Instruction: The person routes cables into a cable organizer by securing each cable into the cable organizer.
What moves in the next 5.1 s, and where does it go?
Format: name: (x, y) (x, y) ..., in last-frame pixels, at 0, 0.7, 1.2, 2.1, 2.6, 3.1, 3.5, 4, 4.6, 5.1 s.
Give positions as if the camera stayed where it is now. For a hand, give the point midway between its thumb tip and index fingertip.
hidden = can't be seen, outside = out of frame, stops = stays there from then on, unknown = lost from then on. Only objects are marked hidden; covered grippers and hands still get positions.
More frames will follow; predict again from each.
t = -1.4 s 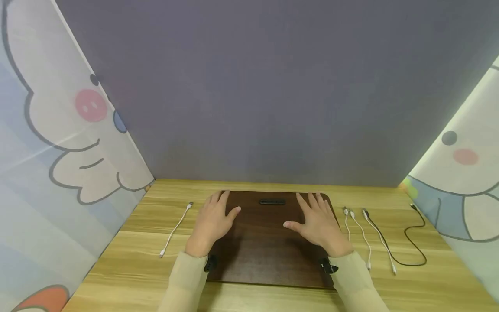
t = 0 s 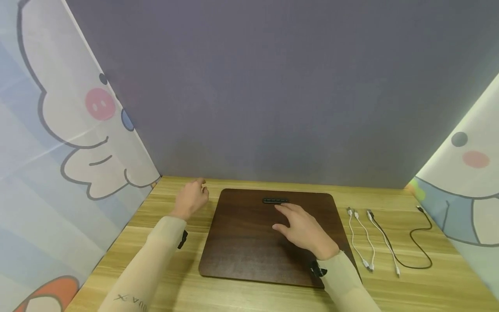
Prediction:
short white USB cable: hidden hidden hidden (190, 216) (190, 220) (191, 221) (193, 223) (199, 223) (206, 218) (211, 216)
left hand: (201, 187) (191, 198) (190, 203) (191, 210) (190, 210) (193, 205) (197, 203) (203, 200) (206, 196) (208, 192)
right hand: (275, 220) (251, 231) (244, 241) (239, 244) (233, 247) (224, 246) (220, 243) (216, 240) (204, 234) (202, 235)

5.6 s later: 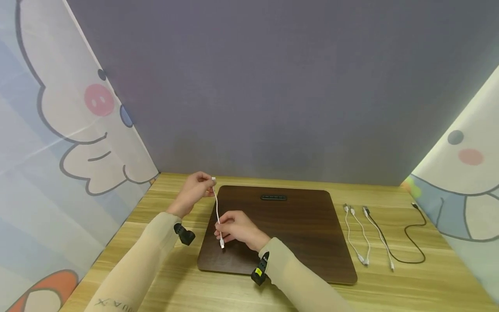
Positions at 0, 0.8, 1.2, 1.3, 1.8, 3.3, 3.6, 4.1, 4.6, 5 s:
short white USB cable: (217, 212) (233, 208) (243, 205) (245, 205) (256, 204) (264, 202) stops
left hand: (211, 183) (223, 180) (237, 180) (239, 180) (249, 177) (263, 185) (263, 187) (263, 189) stops
right hand: (212, 232) (238, 231) (251, 228) (254, 228) (260, 226) (268, 228) (268, 230) (266, 231) (267, 234) (261, 233)

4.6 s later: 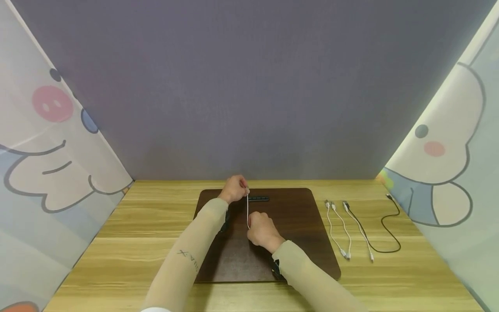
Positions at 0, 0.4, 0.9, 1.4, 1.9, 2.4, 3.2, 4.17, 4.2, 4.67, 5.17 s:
left hand: (246, 192) (246, 193) (247, 193) (247, 194) (247, 193) (247, 195) (254, 207) (271, 221) (271, 221) (279, 226) (285, 230)
right hand: (251, 238) (245, 238) (244, 239) (244, 241) (240, 245) (249, 239) (280, 231) (320, 217) (321, 216) (328, 215) (331, 213)

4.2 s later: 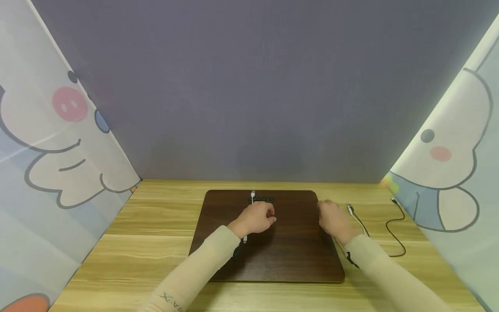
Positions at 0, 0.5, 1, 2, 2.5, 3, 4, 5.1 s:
short white USB cable: (335, 232) (335, 232) (337, 231) (338, 231) (341, 231) (337, 227) (326, 223) (306, 211)
left hand: (276, 222) (283, 227) (289, 231) (295, 235) (295, 236) (296, 237) (305, 232) (311, 232)
right hand: (325, 218) (332, 217) (335, 215) (334, 213) (334, 212) (327, 204) (317, 197) (301, 188)

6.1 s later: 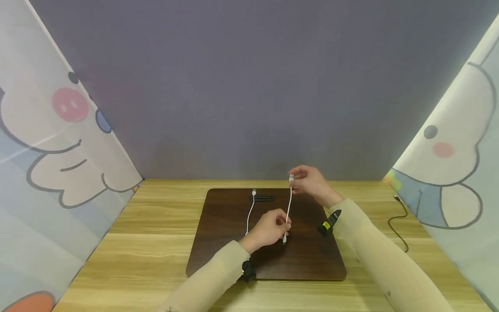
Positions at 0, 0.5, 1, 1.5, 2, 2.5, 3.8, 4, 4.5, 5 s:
short white USB cable: (288, 209) (277, 208) (271, 205) (265, 204) (260, 210) stops
left hand: (292, 229) (277, 231) (271, 230) (265, 230) (260, 236) (257, 237) (261, 241) stops
right hand: (290, 181) (280, 180) (274, 177) (267, 179) (259, 186) (256, 190) stops

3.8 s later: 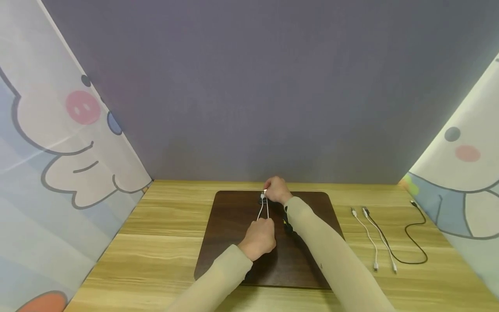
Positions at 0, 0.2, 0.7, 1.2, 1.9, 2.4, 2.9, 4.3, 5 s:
right hand: (265, 194) (265, 194) (265, 194) (265, 196) (279, 197) (297, 200) (326, 199) (358, 214) (354, 215)

